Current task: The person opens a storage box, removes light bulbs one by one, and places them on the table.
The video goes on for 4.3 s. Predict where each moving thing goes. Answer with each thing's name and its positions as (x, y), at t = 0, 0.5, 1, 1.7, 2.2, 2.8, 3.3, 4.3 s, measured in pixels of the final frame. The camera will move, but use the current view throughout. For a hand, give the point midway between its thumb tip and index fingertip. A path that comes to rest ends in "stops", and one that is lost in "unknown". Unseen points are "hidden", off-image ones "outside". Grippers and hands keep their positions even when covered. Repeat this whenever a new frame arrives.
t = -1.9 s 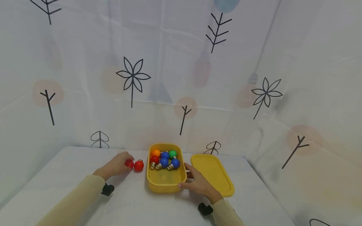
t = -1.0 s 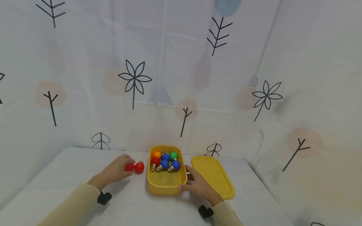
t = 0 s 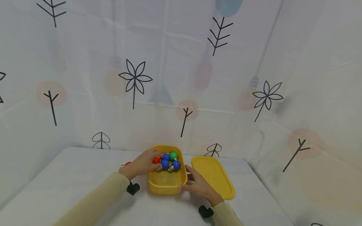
left hand: (168, 163) (175, 159) (179, 158) (183, 160) (184, 162) (184, 166) (185, 171) (183, 165)

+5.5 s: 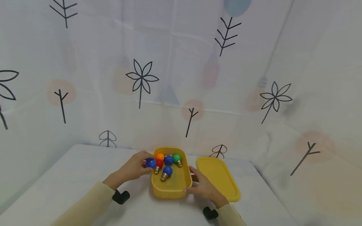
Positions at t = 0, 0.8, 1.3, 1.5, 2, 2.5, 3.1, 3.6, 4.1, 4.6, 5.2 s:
blue light bulb: (150, 164) (129, 165) (121, 163) stops
left hand: (159, 165) (137, 167) (129, 165) (127, 164) (128, 163) (128, 163) (133, 164) (152, 167) (169, 166) (177, 168) (177, 172)

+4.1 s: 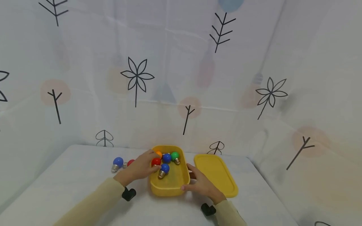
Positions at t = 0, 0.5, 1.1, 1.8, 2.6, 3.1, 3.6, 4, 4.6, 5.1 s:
blue light bulb: (165, 169) (165, 169) (166, 168) (167, 169) (166, 163) (160, 159) (146, 159) (130, 161) (112, 160) (107, 161)
left hand: (166, 164) (174, 166) (175, 170) (175, 172) (174, 165) (169, 160) (155, 161) (138, 161) (120, 160) (115, 162)

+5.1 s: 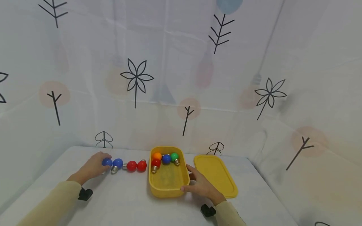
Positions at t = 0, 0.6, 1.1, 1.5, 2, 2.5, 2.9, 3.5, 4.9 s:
red light bulb: (156, 164) (156, 164) (156, 164) (156, 164) (156, 164) (156, 164) (156, 164) hidden (166, 167)
left hand: (114, 163) (114, 164) (112, 163) (116, 160) (136, 161) (154, 161) (167, 162) (172, 164) (173, 170)

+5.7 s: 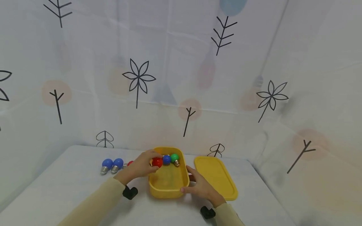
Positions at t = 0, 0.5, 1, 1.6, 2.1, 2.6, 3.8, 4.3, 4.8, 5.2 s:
red light bulb: (157, 162) (144, 164) (140, 172) (140, 174) (140, 174) (138, 175) hidden hidden hidden hidden
left hand: (166, 164) (153, 165) (149, 173) (149, 175) (148, 175) (145, 174) (167, 163) (173, 163) stops

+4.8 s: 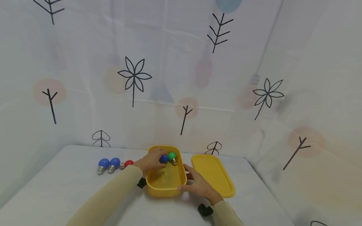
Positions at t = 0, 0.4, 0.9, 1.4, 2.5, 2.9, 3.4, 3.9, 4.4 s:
blue light bulb: (163, 159) (164, 160) (164, 163) (164, 168) (158, 165) (148, 167) (131, 172) (119, 177) (120, 180)
left hand: (172, 161) (172, 162) (173, 167) (173, 171) (167, 167) (157, 170) (140, 174) (127, 179) (129, 181)

